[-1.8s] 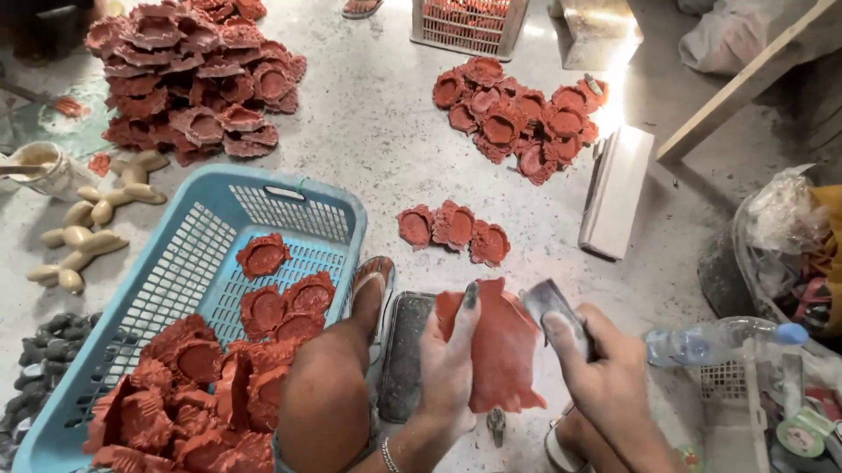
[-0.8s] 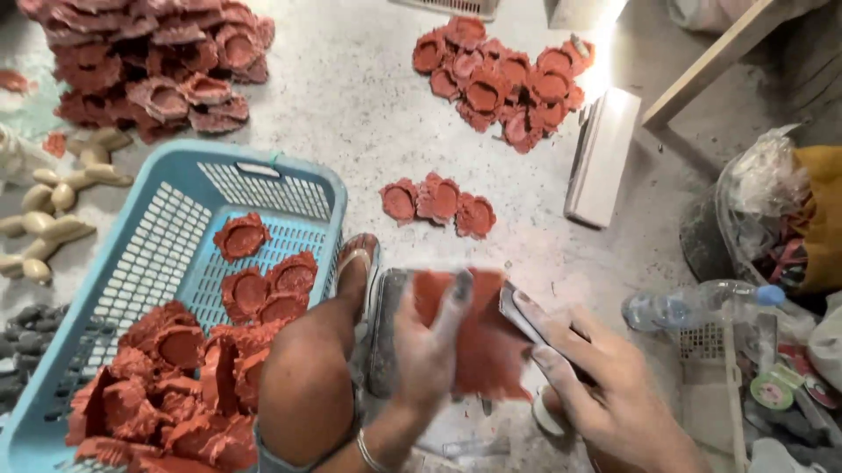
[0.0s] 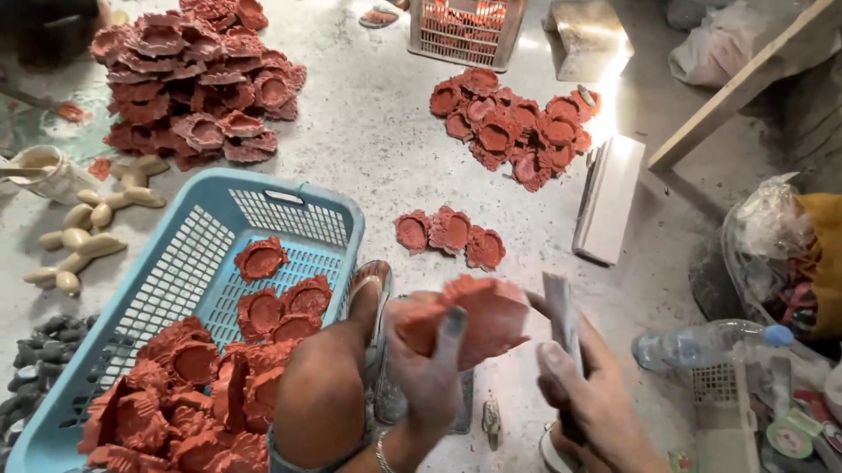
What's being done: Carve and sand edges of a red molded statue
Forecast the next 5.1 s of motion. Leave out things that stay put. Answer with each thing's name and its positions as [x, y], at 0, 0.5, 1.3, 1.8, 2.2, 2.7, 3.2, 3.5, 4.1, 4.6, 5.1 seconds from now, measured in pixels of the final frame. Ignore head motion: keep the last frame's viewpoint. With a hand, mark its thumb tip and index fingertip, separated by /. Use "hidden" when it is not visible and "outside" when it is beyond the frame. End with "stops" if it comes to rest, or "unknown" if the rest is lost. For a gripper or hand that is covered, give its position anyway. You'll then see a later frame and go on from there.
red molded statue: [474, 319] [530, 344] [497, 297] [486, 307] [487, 303] [478, 286] [495, 297] [485, 304] [501, 308] [486, 317] [491, 321]
gray sanding tool: [563, 322] [606, 313] [563, 356] [525, 297] [520, 271] [509, 299] [528, 272] [510, 295] [528, 265] [507, 296] [515, 301]
left hand: [453, 313]/[396, 294] [521, 376]/[513, 356] [494, 327]/[486, 323] [491, 325]/[481, 331] [492, 322]/[485, 319] [496, 314]/[485, 306] [486, 323]/[478, 326] [488, 323]/[493, 327] [497, 326]/[501, 326] [505, 326]/[496, 324] [504, 331]/[499, 323]
right hand: [548, 346]/[530, 304] [570, 338]/[567, 293] [584, 360]/[576, 346] [534, 318]/[544, 349] [530, 288]/[531, 331] [516, 290]/[520, 338] [527, 291]/[541, 337] [524, 294]/[524, 327] [527, 280]/[529, 317] [524, 286]/[524, 327] [529, 298]/[527, 340]

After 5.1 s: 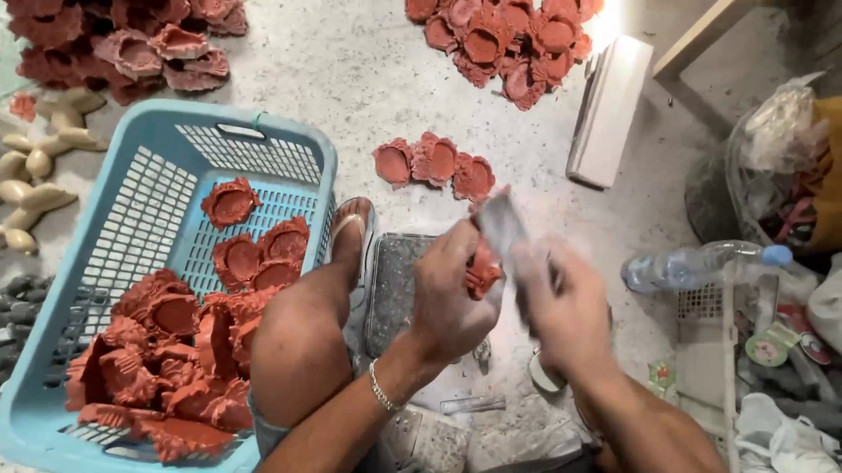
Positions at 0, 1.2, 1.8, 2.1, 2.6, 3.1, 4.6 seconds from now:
red molded statue: [482, 260] [490, 264] [520, 259] [503, 258] [505, 253] [494, 242] [484, 256]
gray sanding tool: [508, 239] [609, 252] [575, 253] [553, 230] [534, 214] [518, 215] [663, 240]
left hand: [496, 270]/[490, 263] [493, 279]/[458, 298] [514, 289]/[508, 279] [504, 282]/[503, 259] [502, 283]/[505, 220] [496, 261]/[494, 253] [493, 276]/[480, 279]
right hand: [524, 235]/[521, 281] [604, 290]/[610, 231] [560, 264]/[564, 213] [545, 255]/[555, 197] [541, 250]/[538, 198] [522, 243]/[509, 200] [656, 261]/[636, 168]

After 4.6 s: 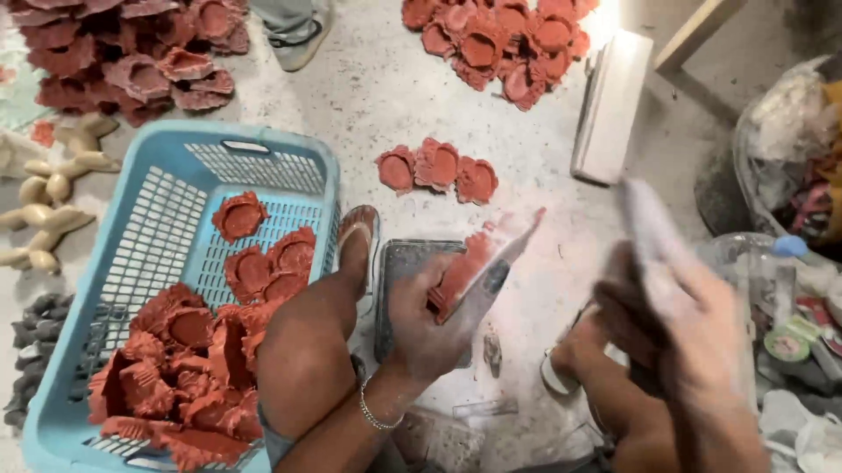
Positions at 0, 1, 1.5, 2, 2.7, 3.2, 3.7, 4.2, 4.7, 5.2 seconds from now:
red molded statue: [476, 263] [474, 273] [467, 258] [460, 256] [466, 250] [474, 254] [481, 261] [478, 250] [507, 270] [548, 269]
gray sanding tool: [645, 243] [517, 227] [516, 255] [486, 296] [489, 287] [485, 277] [490, 278] [489, 272] [617, 231] [627, 242]
left hand: [486, 283]/[474, 286] [482, 282]/[459, 269] [475, 268]/[470, 255] [473, 271]/[471, 264] [476, 275]/[474, 272] [476, 267]/[477, 257] [481, 276]/[478, 273] [477, 269]/[485, 250] [509, 284]/[495, 279] [486, 265]/[546, 236]
right hand: [635, 264]/[617, 172] [528, 270]/[514, 208] [544, 293]/[529, 286] [511, 316]/[480, 287] [504, 310]/[466, 262] [504, 304]/[460, 284] [506, 300]/[468, 265] [510, 305]/[471, 265] [593, 246]/[621, 188] [597, 242]/[598, 196]

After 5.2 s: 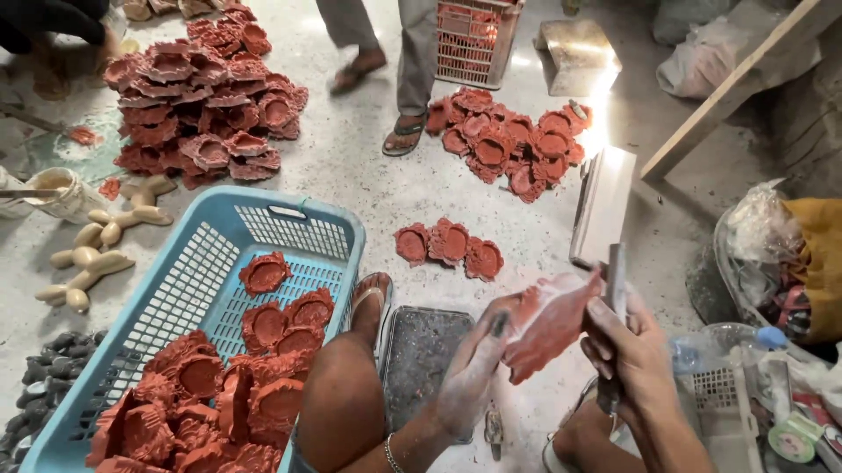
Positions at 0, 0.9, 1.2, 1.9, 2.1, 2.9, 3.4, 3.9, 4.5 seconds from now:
red molded statue: [549, 325] [556, 349] [532, 342] [539, 358] [539, 358] [510, 342] [519, 344] [518, 347] [530, 353]
gray sanding tool: [614, 309] [609, 303] [574, 303] [597, 299] [602, 303] [558, 311] [565, 311] stops
left hand: [498, 312]/[547, 295] [544, 379]/[538, 342] [540, 370]/[547, 301] [554, 399]/[556, 311] [559, 393]/[565, 316] [549, 372]/[526, 301] [562, 381]/[538, 310] [551, 381]/[533, 309] [553, 388]/[530, 312]
right hand: [589, 305]/[590, 271] [580, 324]/[582, 272] [561, 327]/[550, 276] [568, 317]/[582, 285] [572, 312]/[587, 291] [566, 332]/[579, 344] [573, 326]/[583, 338] [573, 333]/[589, 362] [573, 331]/[586, 360]

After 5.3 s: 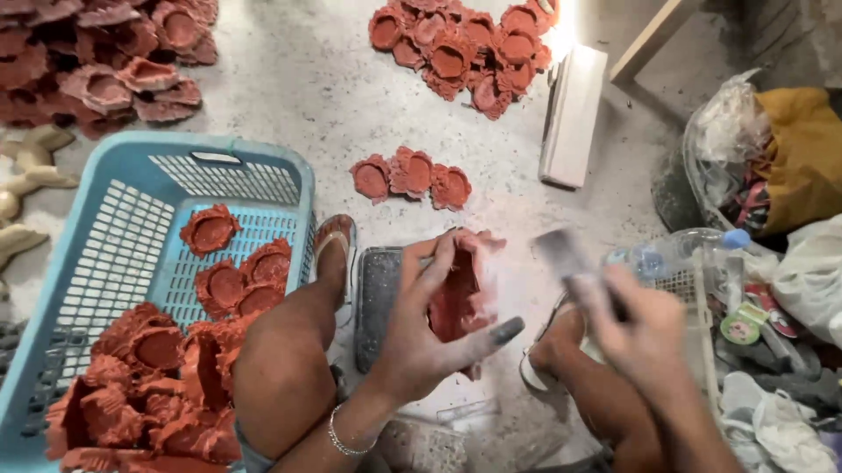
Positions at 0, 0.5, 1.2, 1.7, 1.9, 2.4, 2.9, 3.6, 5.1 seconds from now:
red molded statue: [463, 292] [474, 300] [442, 297] [460, 303] [481, 303] [498, 304] [509, 286] [510, 281] [474, 268]
gray sanding tool: [572, 267] [532, 272] [599, 247] [514, 258] [535, 232] [550, 249] [599, 232] [587, 221] [519, 232]
left hand: [513, 327]/[484, 243] [526, 339]/[492, 249] [398, 313]/[465, 228] [511, 327]/[480, 248] [529, 340]/[486, 246] [527, 352]/[506, 243] [523, 311]/[525, 257] [535, 293]/[504, 304] [498, 264]/[481, 298]
right hand: [582, 284]/[582, 306] [541, 284]/[555, 308] [587, 276]/[607, 223] [521, 273]/[527, 238] [537, 245]/[546, 207] [545, 276]/[537, 235] [553, 248]/[548, 247] [543, 234]/[540, 239] [518, 245]/[519, 236]

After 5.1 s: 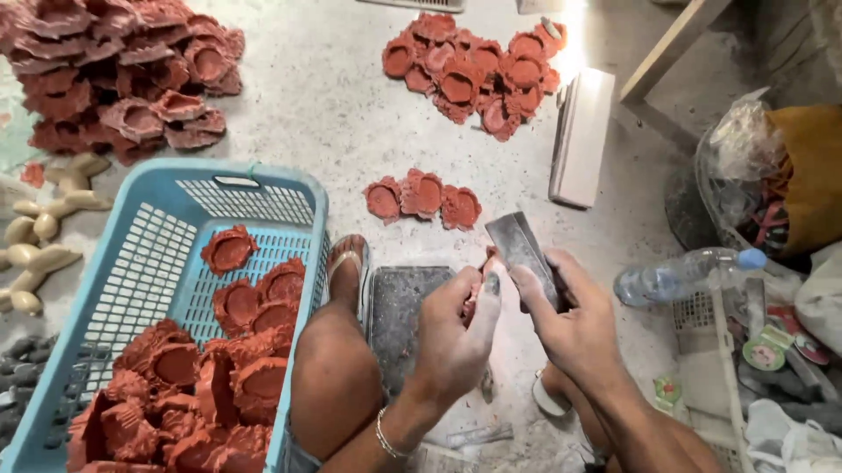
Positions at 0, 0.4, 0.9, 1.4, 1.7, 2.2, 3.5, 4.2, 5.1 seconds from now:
red molded statue: [476, 292] [487, 293] [496, 292] [489, 288] [493, 286] [517, 328] [525, 331] [487, 285] [464, 281]
gray sanding tool: [521, 256] [525, 244] [530, 236] [527, 252] [531, 249] [628, 278] [597, 332] [561, 312] [588, 290]
left hand: [500, 287]/[483, 321] [503, 292]/[498, 318] [506, 288]/[491, 318] [507, 276]/[493, 316] [514, 281]/[502, 304] [477, 309]/[496, 312] [527, 399]/[574, 299] [522, 332]/[501, 236] [517, 340]/[444, 213]
right hand: [520, 269]/[521, 260] [514, 256]/[530, 279] [524, 252]/[519, 248] [527, 251]/[520, 249] [534, 244]/[531, 249] [618, 285]/[610, 273] [568, 330]/[574, 311] [572, 337]/[579, 348] [580, 321]/[576, 309]

